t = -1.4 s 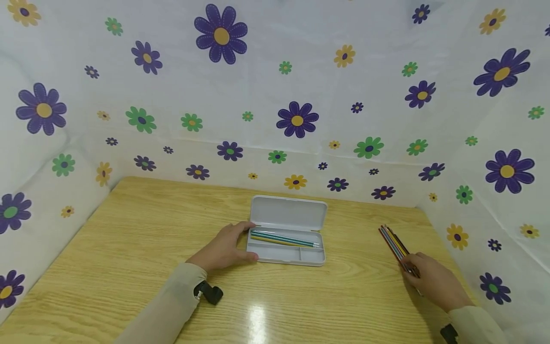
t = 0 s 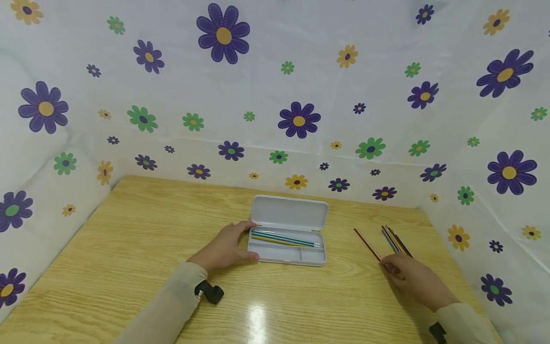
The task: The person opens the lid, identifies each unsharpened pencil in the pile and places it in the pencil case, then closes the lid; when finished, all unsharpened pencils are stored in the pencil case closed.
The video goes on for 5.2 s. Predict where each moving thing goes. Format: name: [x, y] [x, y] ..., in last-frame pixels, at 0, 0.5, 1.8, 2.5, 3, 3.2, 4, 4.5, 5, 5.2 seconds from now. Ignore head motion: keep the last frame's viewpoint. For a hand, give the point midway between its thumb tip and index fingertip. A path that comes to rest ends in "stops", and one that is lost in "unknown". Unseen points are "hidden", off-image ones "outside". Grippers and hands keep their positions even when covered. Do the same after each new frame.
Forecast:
red striped pencil: [377, 257] [376, 257] [355, 254] [355, 242] [322, 237] [313, 235] [285, 235] stops
right hand: [380, 268] [383, 269] [367, 263] [369, 253] [340, 242] [331, 240] [303, 237] [298, 236] [309, 239] [320, 241]

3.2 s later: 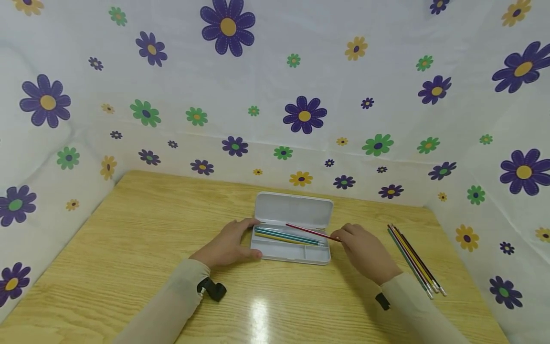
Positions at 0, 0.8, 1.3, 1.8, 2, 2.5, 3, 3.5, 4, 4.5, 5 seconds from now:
red striped pencil: [317, 233] [289, 233] stops
teal striped pencil: [410, 263] [410, 263] [410, 263] [410, 263] [410, 263] [410, 263] [410, 263] [409, 263] [408, 263] [404, 262] [387, 258]
right hand: [336, 238] [307, 235] [302, 233] [313, 237] [325, 240] [367, 248] [400, 261] [400, 262] [400, 262] [398, 261] [386, 261]

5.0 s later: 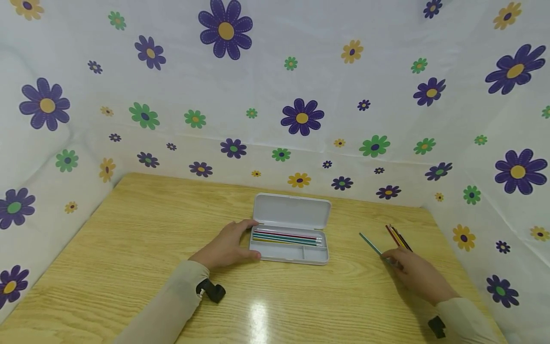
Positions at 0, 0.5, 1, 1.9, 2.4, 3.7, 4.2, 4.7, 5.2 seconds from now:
teal striped pencil: [385, 258] [380, 257] [377, 257] [367, 255] [358, 244] [288, 235] stops
right hand: [384, 261] [386, 264] [384, 264] [376, 260] [369, 251] [307, 238] [301, 238] [298, 237] [304, 239]

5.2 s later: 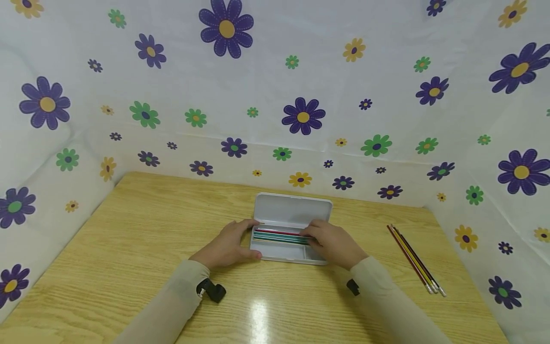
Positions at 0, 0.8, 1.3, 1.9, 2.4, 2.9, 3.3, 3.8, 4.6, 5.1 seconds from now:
red striped pencil: [409, 259] [409, 259] [410, 259] [409, 260] [407, 260] [389, 257] [391, 257] [380, 255] [357, 254] [364, 240]
right hand: [305, 239] [386, 259] [406, 266] [408, 266] [406, 265] [393, 265] [394, 263] [389, 265] [363, 259] [370, 249]

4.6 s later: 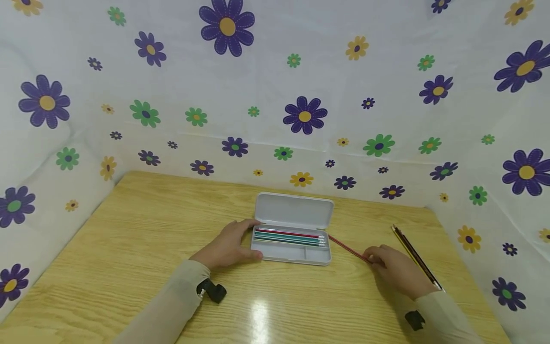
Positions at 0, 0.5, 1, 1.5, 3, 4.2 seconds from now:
red striped pencil: [358, 255] [366, 241] [359, 219] [312, 222] [288, 235] [290, 238]
right hand: [365, 260] [372, 250] [367, 229] [330, 229] [303, 239] [335, 237]

